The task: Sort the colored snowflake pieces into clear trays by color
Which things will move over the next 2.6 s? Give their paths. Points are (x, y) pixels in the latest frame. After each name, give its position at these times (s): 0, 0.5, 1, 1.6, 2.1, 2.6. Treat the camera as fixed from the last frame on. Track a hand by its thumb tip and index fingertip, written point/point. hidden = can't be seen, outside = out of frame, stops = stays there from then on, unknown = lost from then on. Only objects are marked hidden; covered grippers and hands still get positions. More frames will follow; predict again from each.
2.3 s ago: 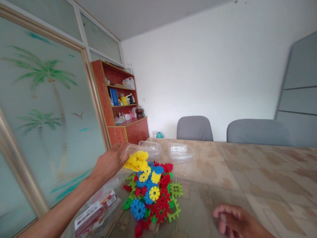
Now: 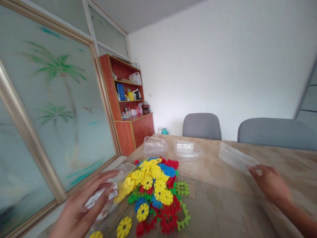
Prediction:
clear plastic tray: (239, 159) (221, 152) stops
pile of mixed colored snowflake pieces: (156, 193) (156, 193) (154, 191) (156, 193) (168, 197) (173, 202)
right hand: (250, 166)/(251, 169) (231, 156)/(234, 150) (168, 165)/(165, 160) (166, 185)/(165, 180) (218, 215)/(211, 208) (249, 199)/(242, 202)

